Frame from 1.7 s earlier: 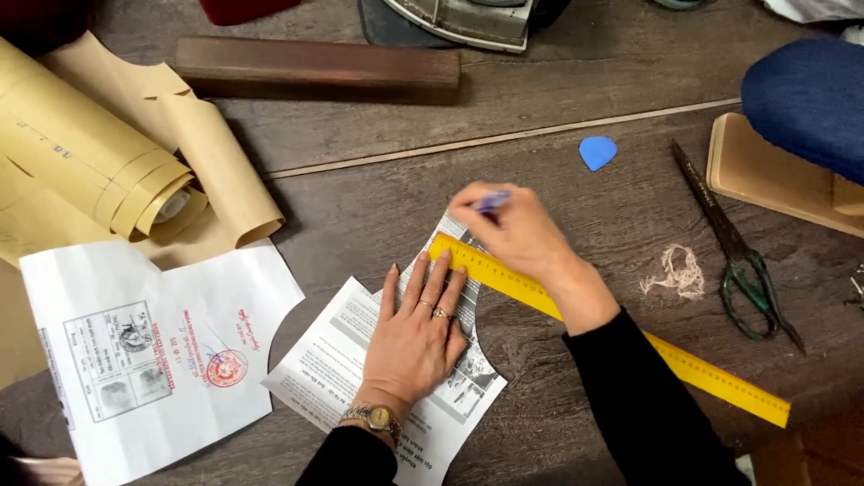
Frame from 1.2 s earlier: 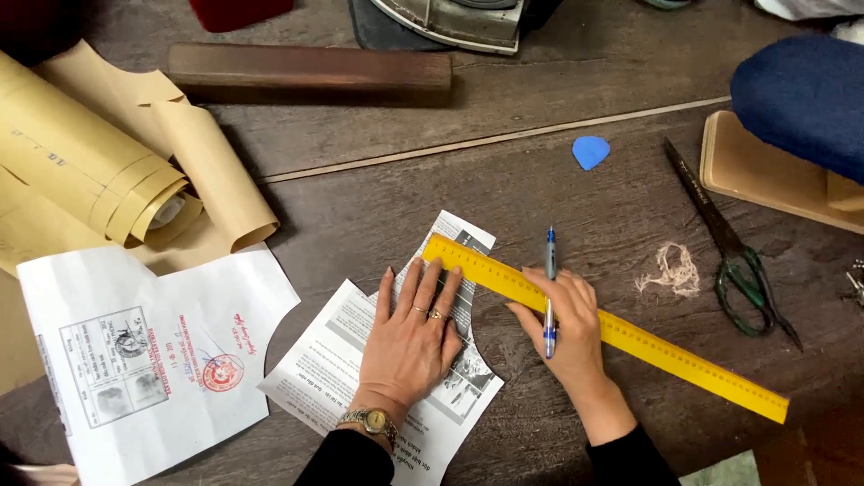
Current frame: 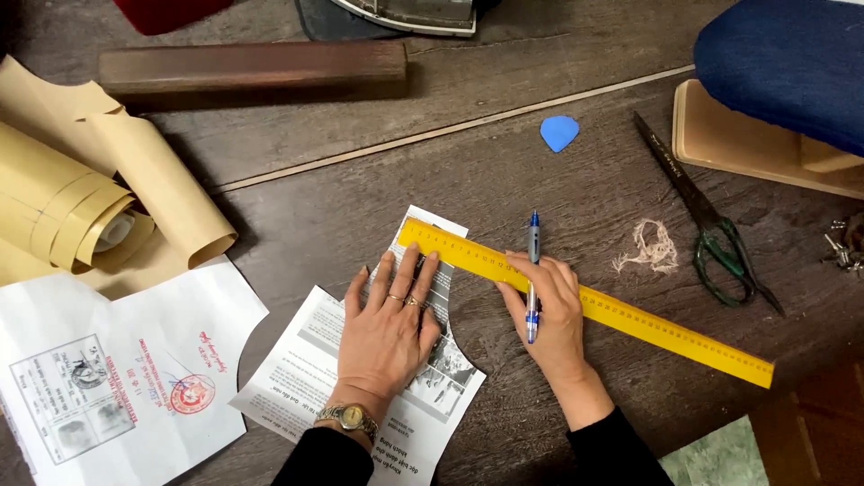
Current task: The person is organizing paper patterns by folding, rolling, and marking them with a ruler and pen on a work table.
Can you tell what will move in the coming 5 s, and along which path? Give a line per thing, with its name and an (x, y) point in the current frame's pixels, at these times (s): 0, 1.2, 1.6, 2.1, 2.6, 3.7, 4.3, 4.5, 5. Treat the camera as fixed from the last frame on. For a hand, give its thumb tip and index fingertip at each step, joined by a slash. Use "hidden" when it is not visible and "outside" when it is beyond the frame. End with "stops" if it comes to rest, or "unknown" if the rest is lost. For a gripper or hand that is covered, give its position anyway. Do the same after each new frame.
yellow ruler: (587, 302) (584, 304) (589, 310) (630, 327) (584, 315) (583, 320) stops
blue ballpoint pen: (533, 277) (494, 223) (427, 193) (416, 192) (533, 285) (537, 306) (537, 307) (539, 306) (429, 253)
left hand: (428, 312)/(437, 254) (428, 312)/(435, 252) (427, 314)/(434, 254) (426, 312)/(433, 253) (425, 319)/(429, 261) (401, 351)/(408, 304) stops
right hand: (498, 282)/(503, 259) (466, 227)/(454, 210) (407, 205)/(403, 207) (397, 208)/(399, 212) (502, 296)/(502, 265) (503, 319)/(504, 301) (502, 323)/(507, 303) (506, 319)/(509, 300) (399, 265)/(392, 257)

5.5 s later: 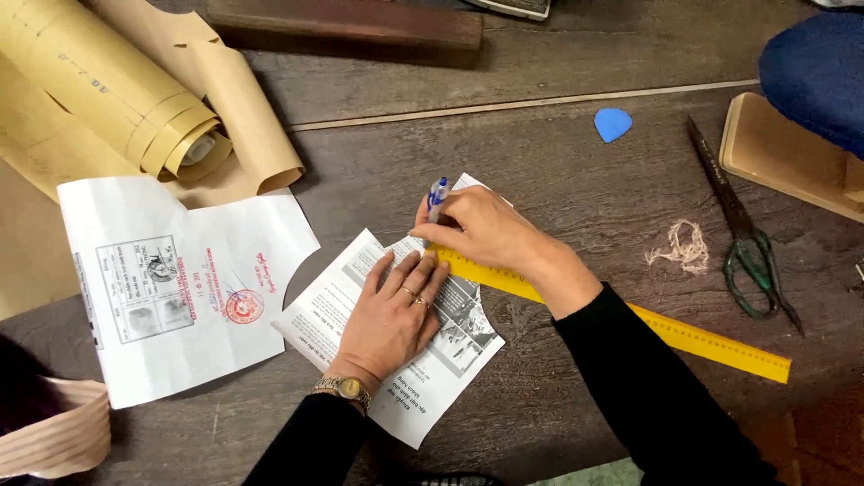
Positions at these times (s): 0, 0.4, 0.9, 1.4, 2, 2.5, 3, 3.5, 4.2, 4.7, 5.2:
yellow ruler: (635, 320) (631, 319) (608, 314) (612, 314) (611, 319) (613, 337) (612, 346) (612, 349) (617, 354) (632, 358) (613, 352)
blue ballpoint pen: (436, 203) (433, 209) (566, 273) (582, 315) (584, 324) (588, 332) (584, 334) (584, 334) (459, 257) (442, 257) (570, 286)
left hand: (432, 309)/(447, 264) (433, 310)/(445, 267) (432, 314)/(447, 270) (426, 337)/(428, 295) (415, 337)/(430, 293) (428, 332)/(447, 287) (427, 332)/(448, 287) (428, 332)/(448, 286) (425, 336)/(446, 287) (425, 334)/(444, 289) (424, 331)/(433, 280)
right hand: (416, 228)/(423, 233) (415, 235)/(422, 240) (543, 280)/(539, 255) (546, 322)/(555, 297) (550, 326)/(561, 306) (552, 332)/(566, 314) (546, 338)/(561, 317) (545, 338)/(561, 318) (441, 264)/(438, 266) (414, 277)/(425, 282) (544, 304)/(541, 279)

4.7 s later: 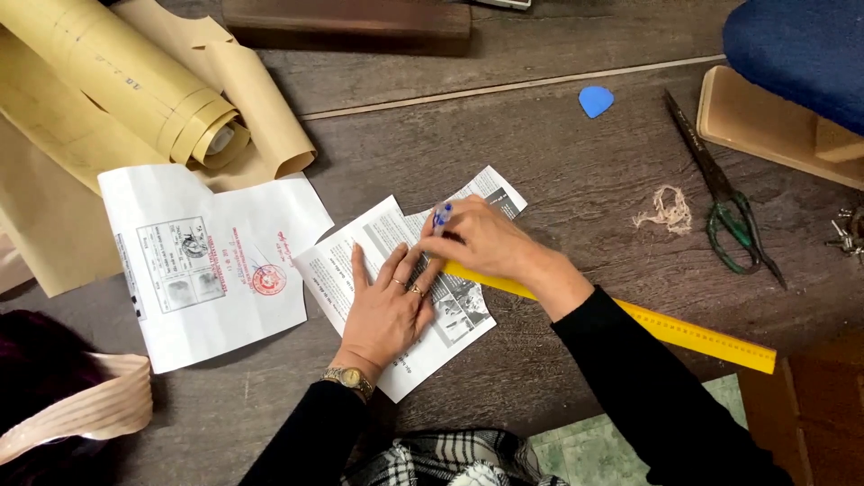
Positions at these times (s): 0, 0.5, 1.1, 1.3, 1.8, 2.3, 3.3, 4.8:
yellow ruler: (621, 315) (604, 310) (653, 278) (664, 270) stops
blue ballpoint pen: (440, 223) (559, 246) (658, 240) (610, 227) (509, 181) (496, 162) (492, 163) (494, 189)
black-and-white printed paper pattern: (405, 283) (405, 283) (415, 278) (420, 281) (437, 285) (442, 269) (443, 263) (442, 261)
left hand: (428, 299)/(444, 257) (427, 296)/(433, 249) (430, 298)/(415, 252) (449, 302)/(418, 255) (428, 278)/(417, 232) (438, 257)/(427, 215) (424, 251)/(432, 217) (424, 251)/(429, 219)
right hand: (416, 240)/(425, 247) (536, 265)/(531, 242) (629, 243)/(642, 223) (592, 215)/(585, 192) (494, 180)/(496, 162) (476, 161)/(477, 153) (473, 163)/(469, 155) (472, 192)/(466, 188)

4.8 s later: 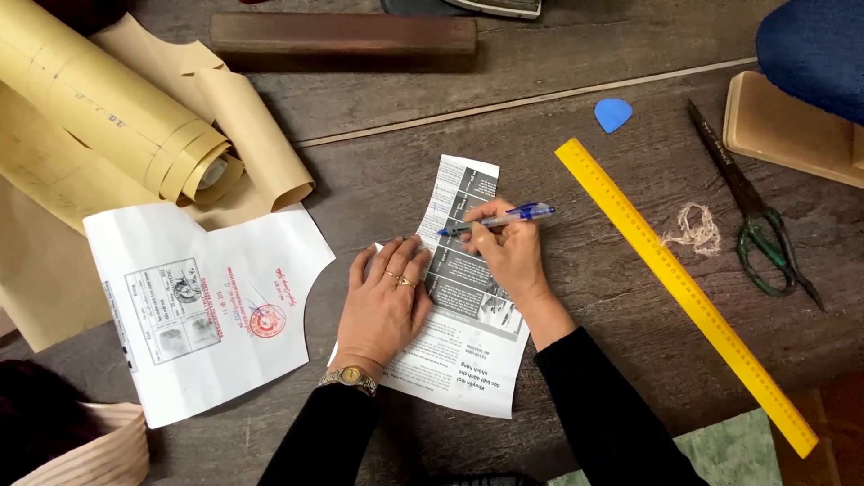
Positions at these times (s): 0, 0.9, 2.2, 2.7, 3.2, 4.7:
blue ballpoint pen: (497, 220) (498, 240) (500, 256) (502, 258) (550, 271) (562, 301)
left hand: (422, 289)/(427, 254) (421, 289)/(425, 256) (420, 289)/(424, 254) (420, 288)/(425, 254) (419, 290)/(424, 256) (445, 413)/(431, 369)
right hand: (473, 224)/(467, 220) (474, 246)/(465, 242) (478, 269)/(471, 266) (478, 270)/(470, 265) (523, 276)/(511, 276) (539, 297)/(543, 273)

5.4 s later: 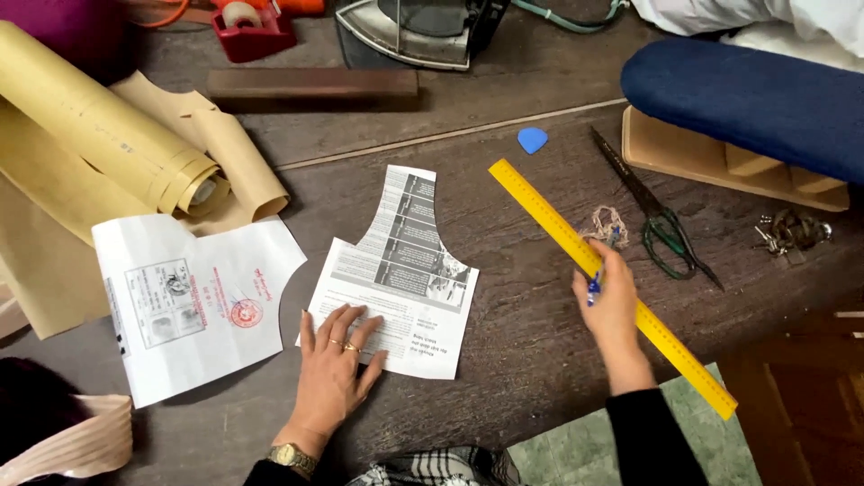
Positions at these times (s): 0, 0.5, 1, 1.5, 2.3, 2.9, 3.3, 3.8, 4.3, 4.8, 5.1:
yellow ruler: (612, 288) (605, 295) (562, 253) (535, 233) (575, 257) (505, 262) (434, 291) (346, 355) (372, 359) (372, 359) (361, 364)
blue ballpoint pen: (598, 274) (587, 265) (576, 261) (557, 229) (623, 251) (555, 264) (535, 288) (583, 314) (558, 300) (545, 279) (541, 255)
black-and-white printed paper pattern: (397, 282) (396, 285) (410, 285) (433, 285) (400, 296) (380, 301) stops
left hand: (384, 352)/(377, 319) (397, 378)/(402, 337) (349, 351)/(367, 343) (375, 342)/(380, 319) (348, 355)/(347, 346) (365, 367)/(365, 331) (379, 362)/(390, 304) (298, 397)/(321, 346) (337, 383)/(332, 360) (347, 394)/(333, 358) (339, 393)/(332, 357)
right hand: (577, 276)/(589, 244) (588, 292)/(579, 251) (552, 264)/(560, 245) (521, 194)/(532, 211) (605, 211)/(598, 217) (545, 230)/(535, 229) (520, 252)/(516, 251) (567, 303)/(562, 294) (537, 297)/(540, 276) (522, 279)/(525, 258) (530, 273)/(525, 244)

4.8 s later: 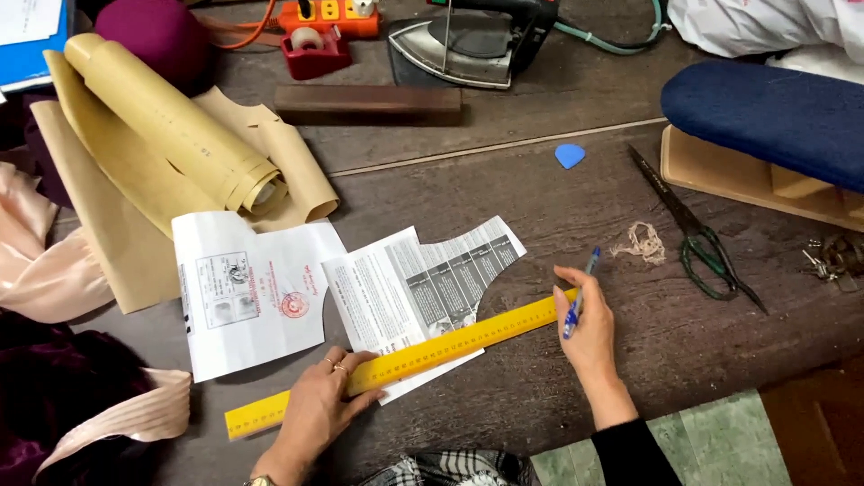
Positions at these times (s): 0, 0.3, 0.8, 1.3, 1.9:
yellow ruler: (405, 362) (395, 366) (395, 364) (402, 388) (441, 434)
blue ballpoint pen: (581, 293) (577, 270) (652, 317) (647, 351) (602, 383)
black-and-white printed paper pattern: (413, 300) (413, 300) (413, 300) (413, 300) (465, 366)
left hand: (382, 392)/(371, 356) (375, 390)/(371, 356) (364, 396)/(370, 353) (375, 422)/(378, 378) (400, 464)/(402, 421)
right hand: (558, 292)/(561, 272) (566, 287)/(561, 258) (630, 308)/(635, 308) (625, 344)/(626, 341) (583, 386)/(579, 369)

